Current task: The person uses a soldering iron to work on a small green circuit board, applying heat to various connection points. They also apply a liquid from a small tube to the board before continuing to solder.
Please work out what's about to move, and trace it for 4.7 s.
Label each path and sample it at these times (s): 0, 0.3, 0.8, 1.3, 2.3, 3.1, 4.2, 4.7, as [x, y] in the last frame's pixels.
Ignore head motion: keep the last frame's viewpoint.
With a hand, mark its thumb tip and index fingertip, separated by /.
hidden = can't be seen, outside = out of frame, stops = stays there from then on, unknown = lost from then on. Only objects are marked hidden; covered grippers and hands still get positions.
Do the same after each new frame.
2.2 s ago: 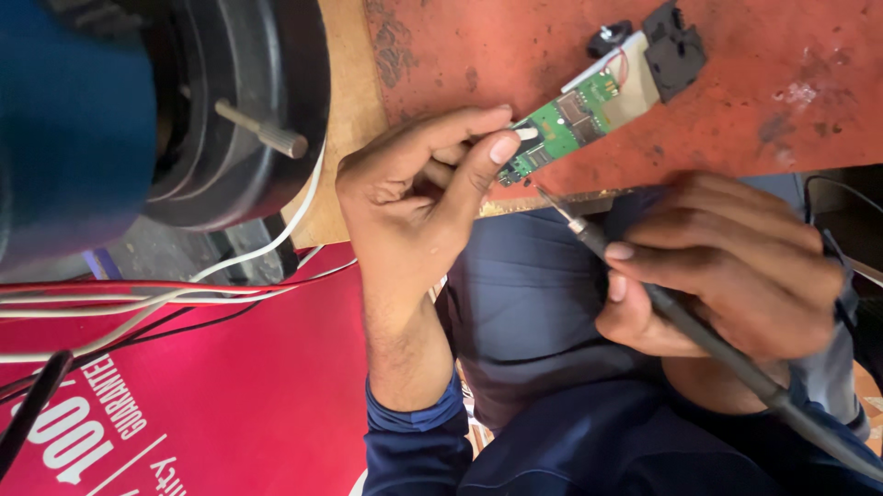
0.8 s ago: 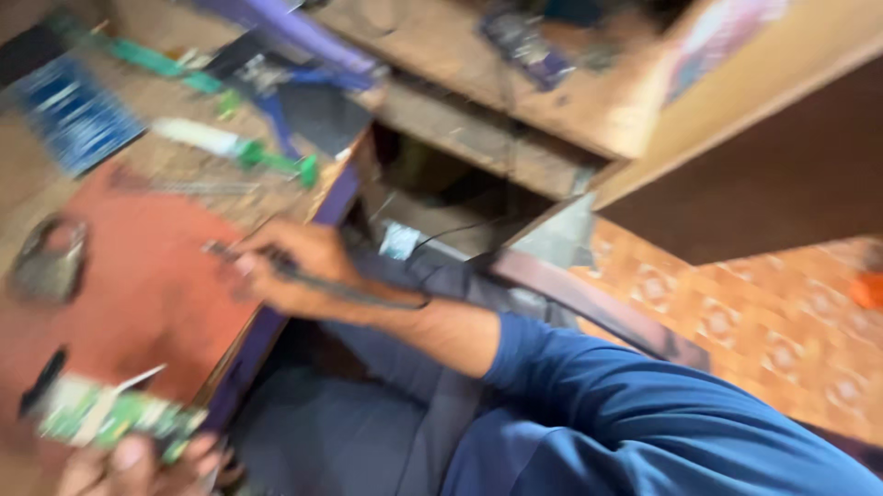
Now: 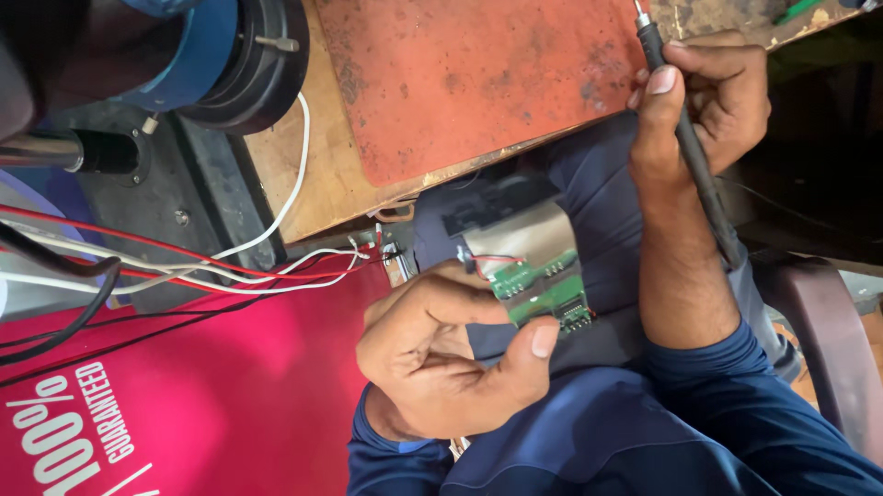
small green circuit board: [545, 293] [545, 298] [543, 304] [546, 305] [558, 321] [558, 319] [533, 291] [481, 146]
black soldering iron: [686, 138] [680, 136] [681, 135] [684, 136] [685, 135] [685, 135] [684, 136] [701, 162]
left hand: [549, 326]/[505, 310] [551, 336]/[504, 311] [548, 341]/[503, 314] [548, 343]/[510, 315] [554, 353]/[507, 327] [553, 349]/[506, 322] [534, 329]/[500, 310] [496, 188]/[478, 186]
right hand: [668, 62]/[680, 57] [663, 66]/[675, 61] [663, 63]/[677, 58] [665, 66]/[679, 60] [668, 65]/[679, 58] [667, 60]/[679, 54] [668, 69]/[677, 63] [639, 139]/[687, 97]

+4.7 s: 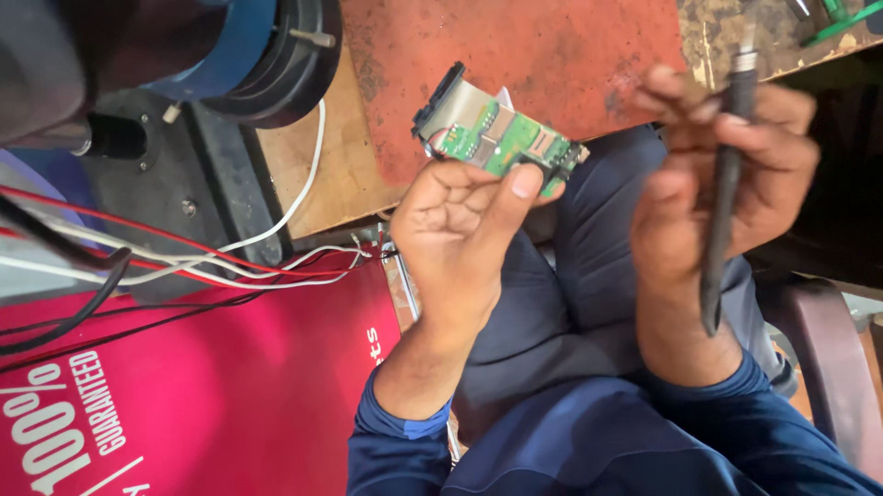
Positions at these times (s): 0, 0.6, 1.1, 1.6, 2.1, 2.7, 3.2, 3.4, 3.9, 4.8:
small green circuit board: [508, 142] [548, 136] [548, 116] [542, 75] stops
black soldering iron: [727, 172] [708, 154] [665, 105] [664, 126] [648, 128] [642, 133] [640, 135] [645, 131] stops
left hand: [520, 185]/[501, 181] [541, 194]/[478, 135] [555, 146]/[530, 81] [550, 103]/[521, 48] [549, 99]/[528, 49] stops
right hand: [667, 145]/[718, 107] [602, 142]/[682, 66] [579, 90]/[624, 22] [622, 81]/[638, 68] [606, 94]/[620, 84] [598, 103]/[612, 92] [597, 104]/[612, 92] [595, 106]/[612, 90] [599, 101]/[619, 92] [601, 102]/[621, 92]

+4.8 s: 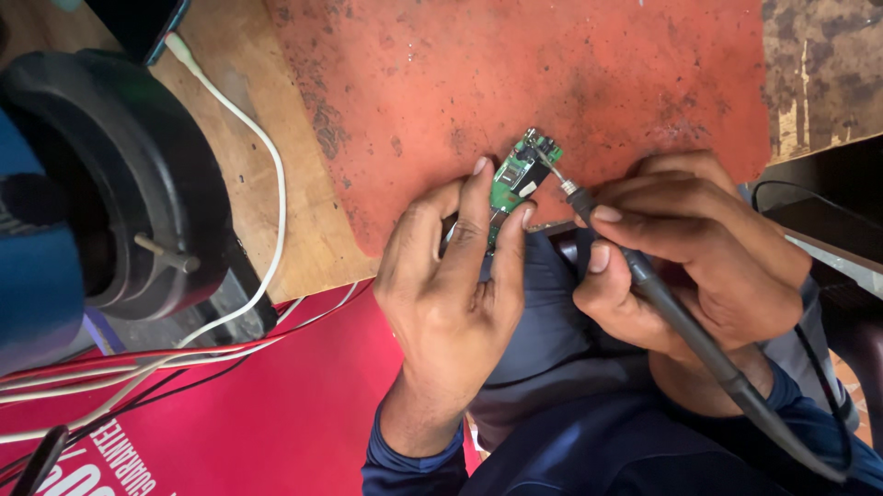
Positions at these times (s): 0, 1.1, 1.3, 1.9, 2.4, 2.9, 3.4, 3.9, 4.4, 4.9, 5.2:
small green circuit board: [515, 180] [517, 179] [518, 180] [518, 185] [488, 189] [489, 191] [488, 192] [506, 183] stops
black soldering iron: [643, 276] [631, 277] [639, 281] outside outside outside outside [664, 312] [638, 286] stops
left hand: [518, 204]/[485, 162] [518, 202]/[485, 160] [517, 204]/[486, 162] [517, 202]/[488, 156] [496, 203]/[463, 161] [498, 204]/[463, 159] [496, 204]/[461, 166] [504, 205]/[473, 159] stops
right hand: [582, 226]/[608, 211] [570, 229]/[599, 213] [573, 240]/[593, 215] outside outside outside outside [598, 241]/[626, 208] [579, 226]/[602, 203] [575, 226]/[596, 201] [572, 232]/[598, 204]

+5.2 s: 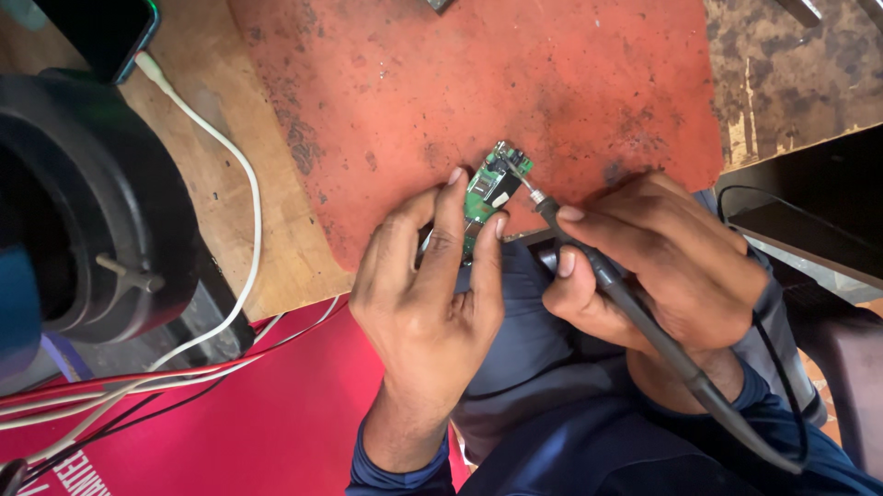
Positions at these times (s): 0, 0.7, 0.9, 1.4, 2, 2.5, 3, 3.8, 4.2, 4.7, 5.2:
black soldering iron: [614, 284] [619, 286] [616, 281] [612, 280] [613, 280] [611, 282] [613, 282] [610, 277] [624, 284] [700, 266] [752, 207]
right hand: [555, 234]/[578, 207] [561, 228]/[578, 208] [557, 231]/[576, 208] [551, 234]/[574, 208] [557, 231]/[576, 207] [549, 234]/[571, 206] [549, 236]/[576, 208] [548, 234]/[570, 206] [564, 232]/[579, 209] [639, 198]/[660, 193] [730, 162]/[711, 201]

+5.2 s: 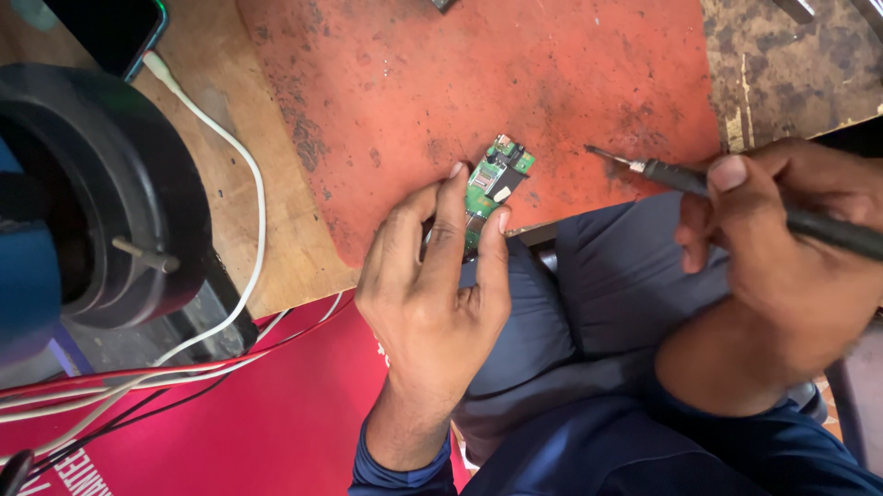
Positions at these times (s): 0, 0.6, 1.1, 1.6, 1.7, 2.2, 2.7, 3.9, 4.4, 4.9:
black soldering iron: [752, 203] [762, 234] [792, 205] [790, 206] [790, 206] [791, 204] [787, 209] [663, 276] [659, 273] [662, 265]
right hand: [730, 159]/[712, 197] [713, 230]/[716, 200] [763, 154]/[746, 167] [761, 159]/[743, 180] [757, 160]/[743, 180] [762, 158]/[746, 177] [748, 163]/[739, 179] [583, 231]/[606, 203] [581, 227]/[606, 205] [591, 219]/[610, 195]

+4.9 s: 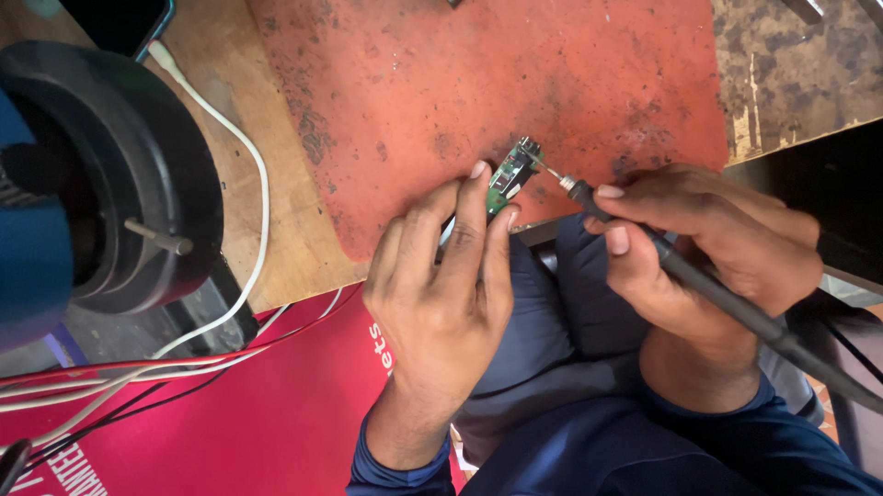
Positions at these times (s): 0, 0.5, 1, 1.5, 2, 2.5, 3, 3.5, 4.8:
small green circuit board: [506, 180] [506, 182] [506, 184] [504, 183] [503, 179] [504, 180] [503, 180] [503, 178] [496, 197]
black soldering iron: [676, 265] [681, 264] [680, 266] [664, 265] [645, 272] [640, 278] [643, 276] [635, 275] [847, 264]
right hand: [604, 217]/[623, 193] [607, 209]/[627, 189] [606, 213]/[626, 193] [590, 221]/[614, 196] [571, 223]/[595, 196] [571, 227]/[586, 202] [575, 226]/[595, 202] [563, 229]/[591, 203] [831, 174]/[859, 125]

